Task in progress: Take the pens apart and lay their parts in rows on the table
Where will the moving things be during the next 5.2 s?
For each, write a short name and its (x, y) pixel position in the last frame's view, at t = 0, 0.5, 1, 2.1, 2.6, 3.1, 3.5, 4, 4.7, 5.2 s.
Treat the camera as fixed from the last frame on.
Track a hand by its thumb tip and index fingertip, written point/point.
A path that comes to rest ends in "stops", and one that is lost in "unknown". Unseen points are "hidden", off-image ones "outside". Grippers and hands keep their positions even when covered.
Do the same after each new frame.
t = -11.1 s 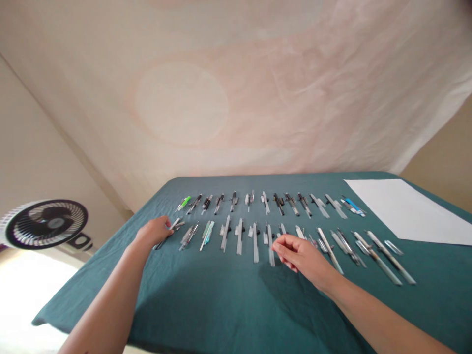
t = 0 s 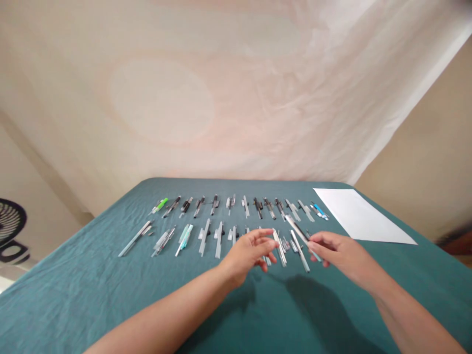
translucent pen with white grip: (304, 239) (241, 246) (247, 263) (245, 263) (245, 263) (244, 266) (245, 267) (246, 265) (242, 244) (239, 239)
small pen tip cone: hidden hidden hidden (335, 247) (335, 247) (335, 247) (335, 247) (334, 243) (334, 239) (264, 232)
left hand: (277, 245)/(277, 236) (248, 228)/(253, 233) (263, 248)/(268, 255) (263, 249)/(273, 257) (262, 247)/(272, 257) (260, 248)/(273, 262) (262, 251)/(274, 263) (262, 248)/(274, 260) (255, 239)/(255, 247) (251, 239)/(254, 239)
right hand: (311, 246)/(308, 249) (255, 238)/(253, 243) (266, 233)/(264, 236) (290, 214)/(287, 216) (289, 215)/(286, 217) (286, 220)/(283, 222) (267, 247)/(264, 246) (342, 239)/(341, 235) (336, 240)/(333, 239) (268, 232)/(265, 229)

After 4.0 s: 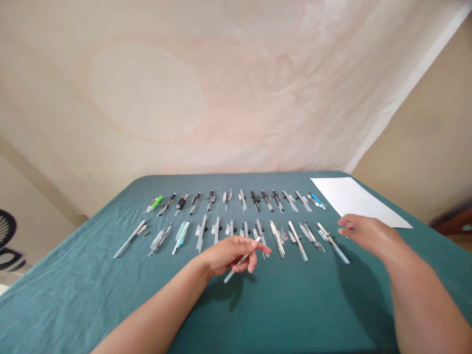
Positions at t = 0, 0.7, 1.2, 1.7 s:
translucent pen with white grip: (242, 260) (238, 239) (235, 234) (238, 237)
small pen tip cone: (332, 232) (332, 228) (260, 225) (256, 231)
left hand: (258, 242)/(271, 253) (251, 233)/(251, 241) (246, 233)/(250, 233) (250, 236)/(254, 239)
right hand: (339, 227)/(339, 224) (333, 229)/(331, 228) (264, 225)/(261, 222) (260, 233)/(258, 231)

